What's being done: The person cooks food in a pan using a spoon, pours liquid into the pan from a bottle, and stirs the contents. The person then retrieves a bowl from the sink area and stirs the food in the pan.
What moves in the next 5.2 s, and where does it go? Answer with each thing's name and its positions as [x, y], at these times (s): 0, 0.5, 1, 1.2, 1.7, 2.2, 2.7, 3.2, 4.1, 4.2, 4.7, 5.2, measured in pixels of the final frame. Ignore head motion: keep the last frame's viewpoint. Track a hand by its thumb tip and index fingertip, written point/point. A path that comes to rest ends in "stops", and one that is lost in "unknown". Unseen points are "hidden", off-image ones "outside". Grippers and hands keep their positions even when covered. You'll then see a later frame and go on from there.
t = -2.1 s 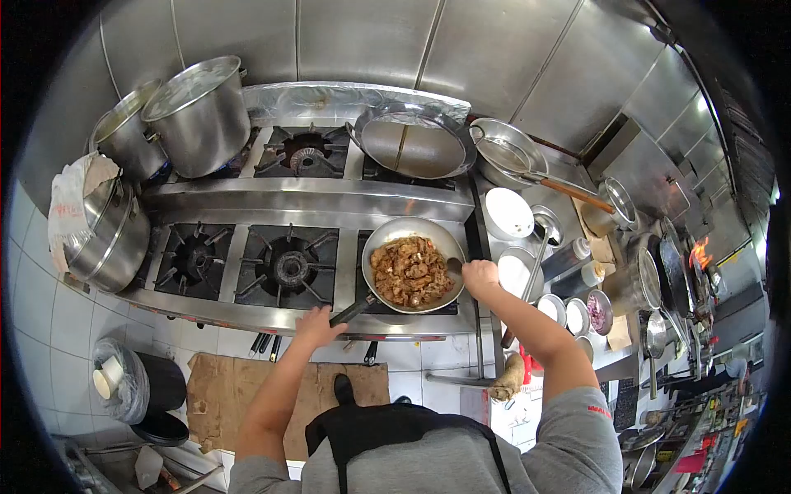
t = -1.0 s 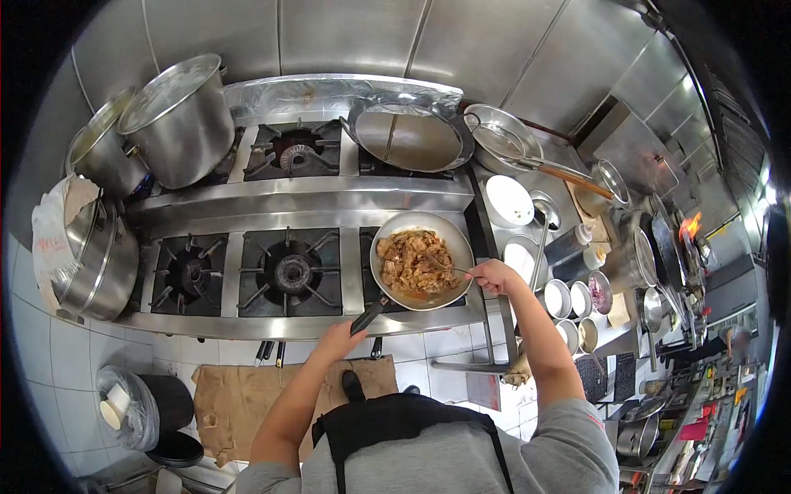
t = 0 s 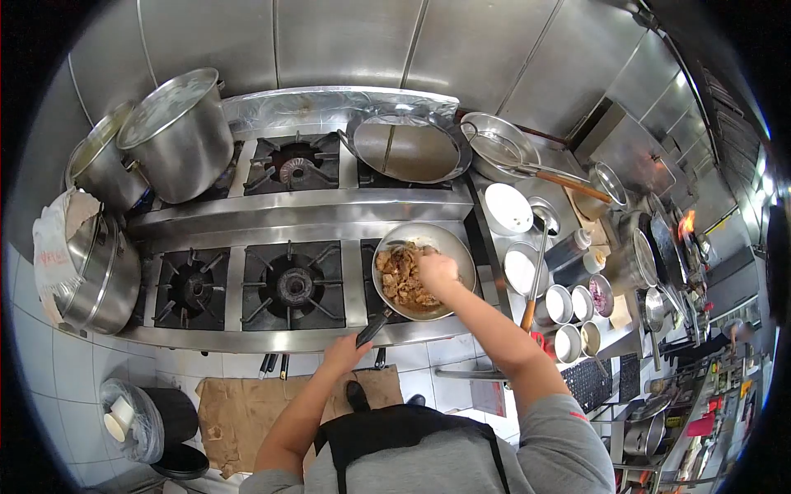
metal spoon: [417, 259] [432, 296] [435, 293] [449, 285] [444, 275] [455, 287] [449, 277] [418, 281] [427, 240] [422, 248] [447, 288] [431, 280]
right hand: [424, 265]/[424, 266] [451, 312]/[448, 301] [440, 301]/[435, 296] [473, 297]/[469, 295] [464, 289]/[461, 290] [460, 290]/[460, 290] [451, 279]/[451, 277] [433, 306]/[433, 295] [439, 245]/[437, 244] [433, 255]/[432, 254] [466, 309]/[462, 302] [440, 288]/[436, 285]

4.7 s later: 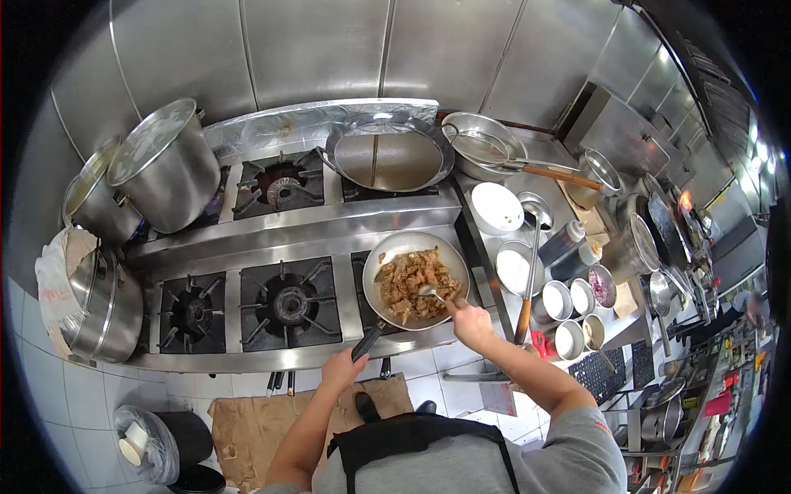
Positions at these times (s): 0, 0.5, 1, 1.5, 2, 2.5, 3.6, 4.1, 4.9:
metal spoon: [436, 296] [421, 288] [434, 309] [435, 314] [437, 299] [441, 310] [442, 282] [399, 277] [410, 285]
right hand: [457, 315]/[453, 309] [430, 296]/[427, 293] [452, 319]/[450, 318] [446, 328]/[439, 327] [452, 301]/[446, 294] [449, 320]/[448, 321] [456, 293]/[455, 290] [423, 294]/[416, 285] [437, 301]/[431, 295]

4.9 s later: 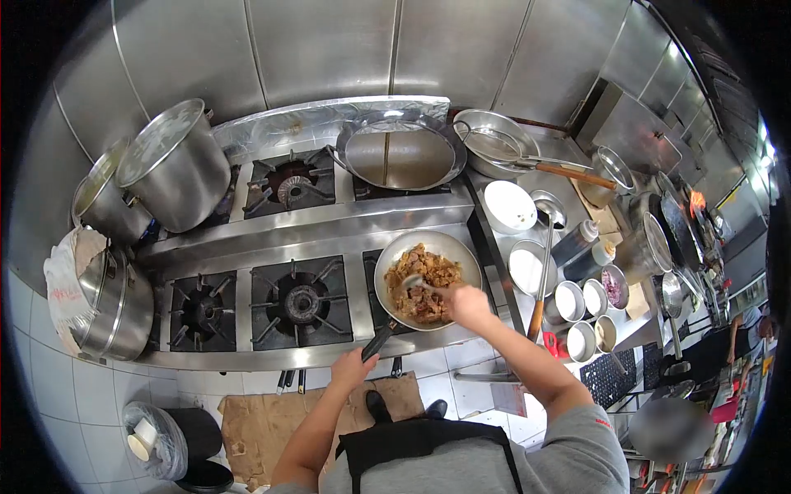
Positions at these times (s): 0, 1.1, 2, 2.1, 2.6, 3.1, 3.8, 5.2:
metal spoon: [421, 285] [467, 290] [410, 289] [418, 285] [433, 252] [427, 254] [422, 277] [442, 326]
right hand: [449, 302]/[443, 296] [484, 298]/[480, 297] [431, 302]/[430, 302] [432, 294]/[430, 294] [443, 261]/[442, 261] [437, 264]/[437, 264] [437, 290]/[435, 288] [459, 327]/[457, 327]

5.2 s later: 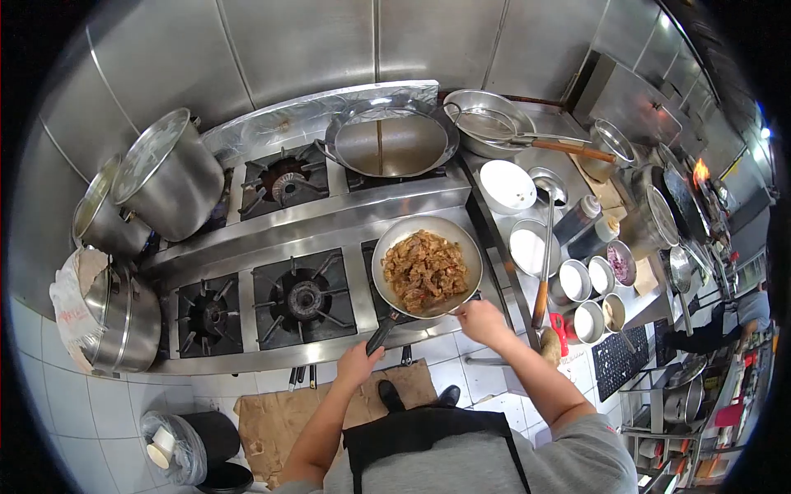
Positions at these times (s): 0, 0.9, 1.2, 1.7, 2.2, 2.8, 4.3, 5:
metal spoon: [442, 314] [465, 285] [442, 267] [406, 297] hidden hidden [441, 296] [465, 271]
left hand: [383, 349]/[370, 352] [383, 349]/[370, 352] [380, 348]/[366, 350] [379, 348]/[364, 349] [381, 352]/[372, 343] [429, 340]/[418, 326] [380, 348]/[368, 345] [380, 350]/[366, 348]
right hand: [460, 314]/[458, 314] [479, 282]/[478, 282] [462, 278]/[462, 278] [427, 306]/[421, 300] [436, 304]/[434, 300] [400, 298]/[404, 298] [457, 309]/[457, 310] [472, 267]/[473, 270]

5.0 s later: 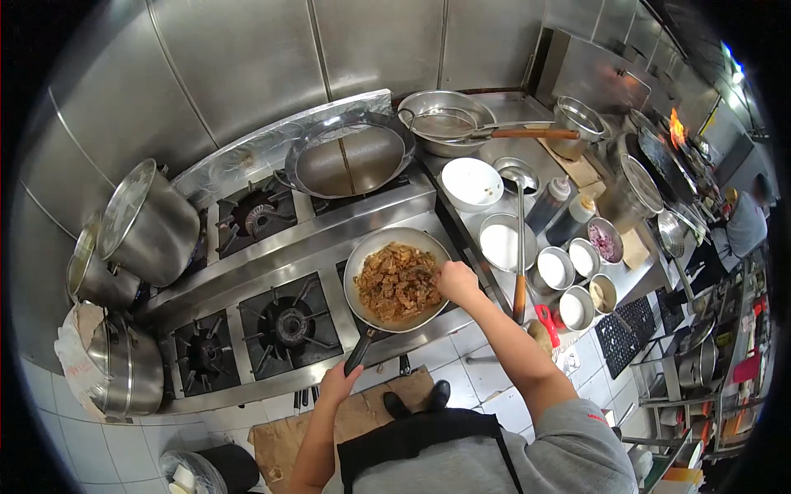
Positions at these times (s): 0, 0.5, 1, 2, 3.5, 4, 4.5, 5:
metal spoon: [434, 279] [439, 277] [430, 290] [419, 304] [414, 282] [441, 260] [422, 293] [414, 286]
left hand: [362, 368]/[350, 367] [314, 393]/[303, 387] [318, 361]/[315, 353] [357, 373]/[354, 369] stops
right hand: [439, 274]/[442, 276] [451, 280]/[453, 280] [444, 316]/[448, 307] [436, 312]/[438, 312] [432, 294]/[429, 299] [458, 278]/[461, 277] [437, 301]/[440, 304] [435, 298]/[437, 299]

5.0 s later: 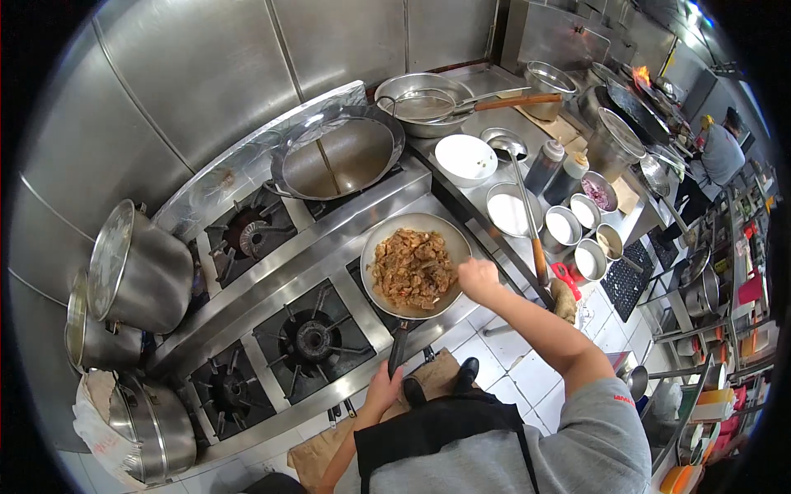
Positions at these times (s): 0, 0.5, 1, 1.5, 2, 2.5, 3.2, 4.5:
metal spoon: [439, 269] [413, 288] [401, 268] [402, 254] [408, 288] [435, 281] [467, 256] [457, 258]
right hand: [463, 276]/[464, 277] [437, 291]/[433, 284] [427, 280]/[423, 272] [419, 264]/[419, 265] [434, 297]/[432, 292] [455, 293]/[455, 292] [483, 268]/[483, 268] [469, 269]/[469, 268]

